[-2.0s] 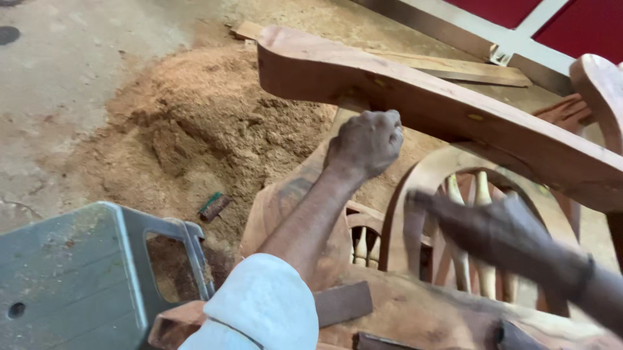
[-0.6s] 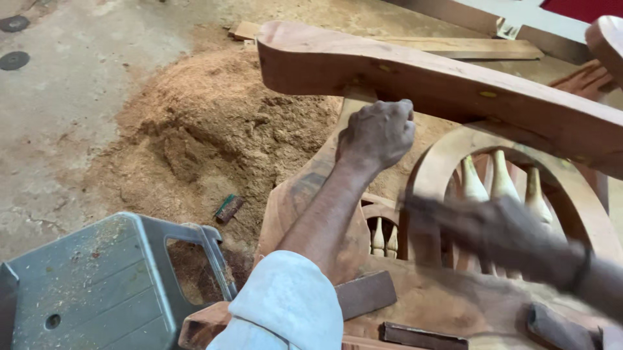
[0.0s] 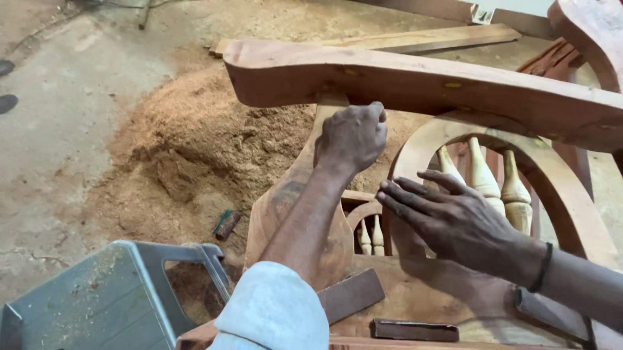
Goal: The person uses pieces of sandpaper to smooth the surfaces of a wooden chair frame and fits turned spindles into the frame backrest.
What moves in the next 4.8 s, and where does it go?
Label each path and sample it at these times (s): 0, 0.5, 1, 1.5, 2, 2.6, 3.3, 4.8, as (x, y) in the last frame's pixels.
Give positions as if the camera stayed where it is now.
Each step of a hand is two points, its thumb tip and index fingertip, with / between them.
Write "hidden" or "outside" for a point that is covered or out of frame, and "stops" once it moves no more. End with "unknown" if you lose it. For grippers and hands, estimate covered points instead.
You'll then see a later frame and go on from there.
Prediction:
small folded brown sandpaper piece: (387, 194) (411, 141) (393, 234) (393, 212) (394, 193) (406, 167) hidden (415, 148)
left hand: (373, 122)/(376, 126) (378, 128)/(382, 129) (377, 127)/(383, 124) (380, 128)/(384, 125) (381, 130)/(384, 125) (377, 128)/(382, 125) (373, 115)/(386, 110) (356, 150)/(338, 103)
right hand: (415, 220)/(386, 195) (444, 159)/(407, 138) (410, 265)/(380, 243) (417, 211)/(380, 196) (416, 213)/(384, 188) (434, 199)/(399, 173) (422, 236)/(387, 214) (434, 162)/(410, 144)

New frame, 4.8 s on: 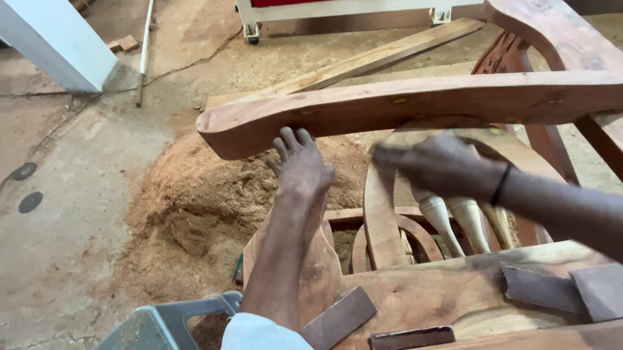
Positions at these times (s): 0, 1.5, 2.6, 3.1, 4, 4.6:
small folded brown sandpaper piece: (380, 156) (369, 177) (536, 157) (518, 142) (485, 127) (521, 154)
left hand: (326, 171)/(301, 131) (332, 182)/(334, 147) (395, 171)/(375, 133) (400, 164)/(380, 128) (402, 162)/(382, 129) (395, 164)/(375, 128)
right hand: (400, 164)/(375, 153) (402, 182)/(363, 173) (543, 163)/(533, 148) (526, 161)/(512, 136) (513, 137)/(488, 117) (529, 175)/(520, 155)

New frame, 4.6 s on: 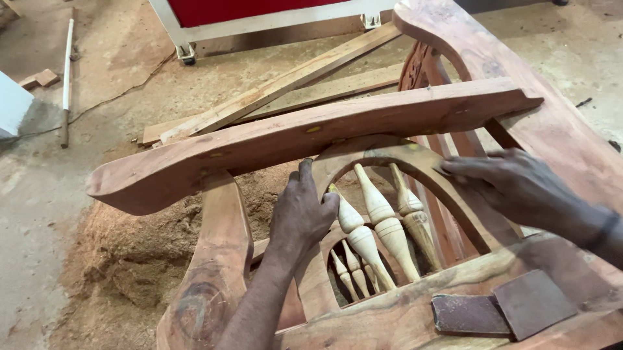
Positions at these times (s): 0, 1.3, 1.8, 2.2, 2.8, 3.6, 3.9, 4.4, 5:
small folded brown sandpaper piece: (445, 169) hidden hidden hidden hidden hidden hidden (427, 149) (429, 154)
right hand: (456, 190)/(445, 171) (526, 251)/(484, 192) (552, 269)/(494, 213) (485, 218)/(472, 179) (523, 253)/(486, 198) (485, 209)/(462, 175) (488, 200)/(460, 169) (442, 174)/(433, 157) (437, 177)/(426, 158)

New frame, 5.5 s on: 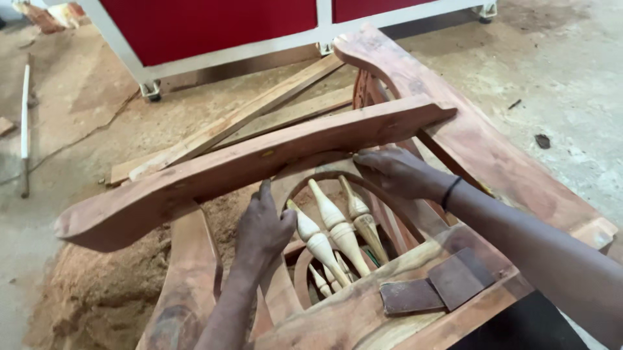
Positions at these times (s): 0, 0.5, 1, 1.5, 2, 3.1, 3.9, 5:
small folded brown sandpaper piece: (359, 158) (361, 159) (357, 160) (341, 158) hidden (422, 224) (367, 173) (372, 174)
right hand: (369, 178)/(359, 164) (368, 172)/(358, 155) (371, 179)/(355, 161) (350, 174)/(339, 158) (385, 156)/(363, 148) (409, 237)/(421, 221) (358, 181)/(373, 176) (366, 181)/(377, 177)

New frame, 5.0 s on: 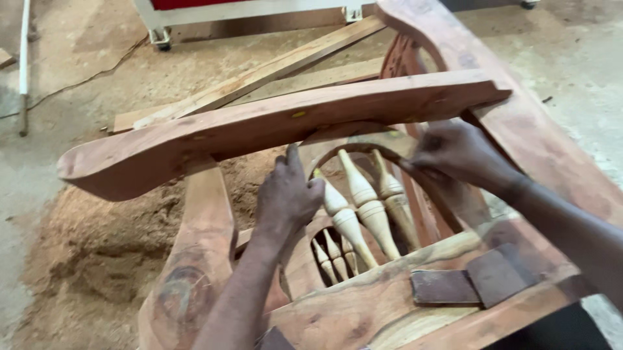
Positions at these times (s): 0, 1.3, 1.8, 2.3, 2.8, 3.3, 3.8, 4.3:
small folded brown sandpaper piece: (417, 156) (414, 150) (387, 143) (406, 144) (415, 145) (448, 204) hidden hidden
right hand: (409, 162)/(421, 160) (403, 160)/(425, 160) (382, 140)/(400, 141) (400, 146)/(421, 148) (405, 150)/(428, 154) (438, 213)/(454, 196) (446, 201)/(477, 157) (441, 204)/(472, 154)

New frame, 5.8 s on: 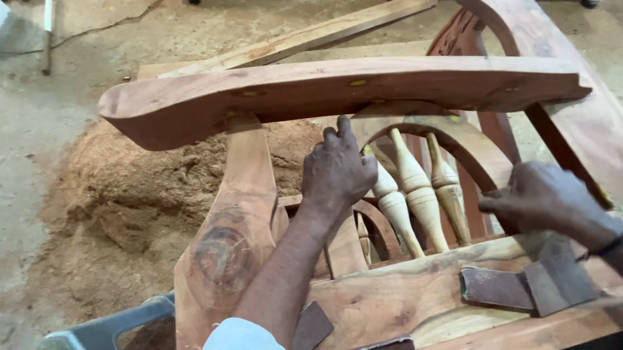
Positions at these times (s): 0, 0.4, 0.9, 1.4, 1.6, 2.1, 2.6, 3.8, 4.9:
small folded brown sandpaper piece: (496, 197) (485, 179) (486, 174) (480, 173) (460, 156) (480, 170) (475, 170) (510, 201) (516, 210)
right hand: (480, 203)/(524, 214) (472, 186)/(504, 191) (475, 177)/(520, 182) (471, 184)/(489, 183) (448, 163)/(488, 156) (463, 177)/(496, 175) (458, 177)/(495, 172) (493, 211)/(514, 207) (504, 219)/(521, 207)

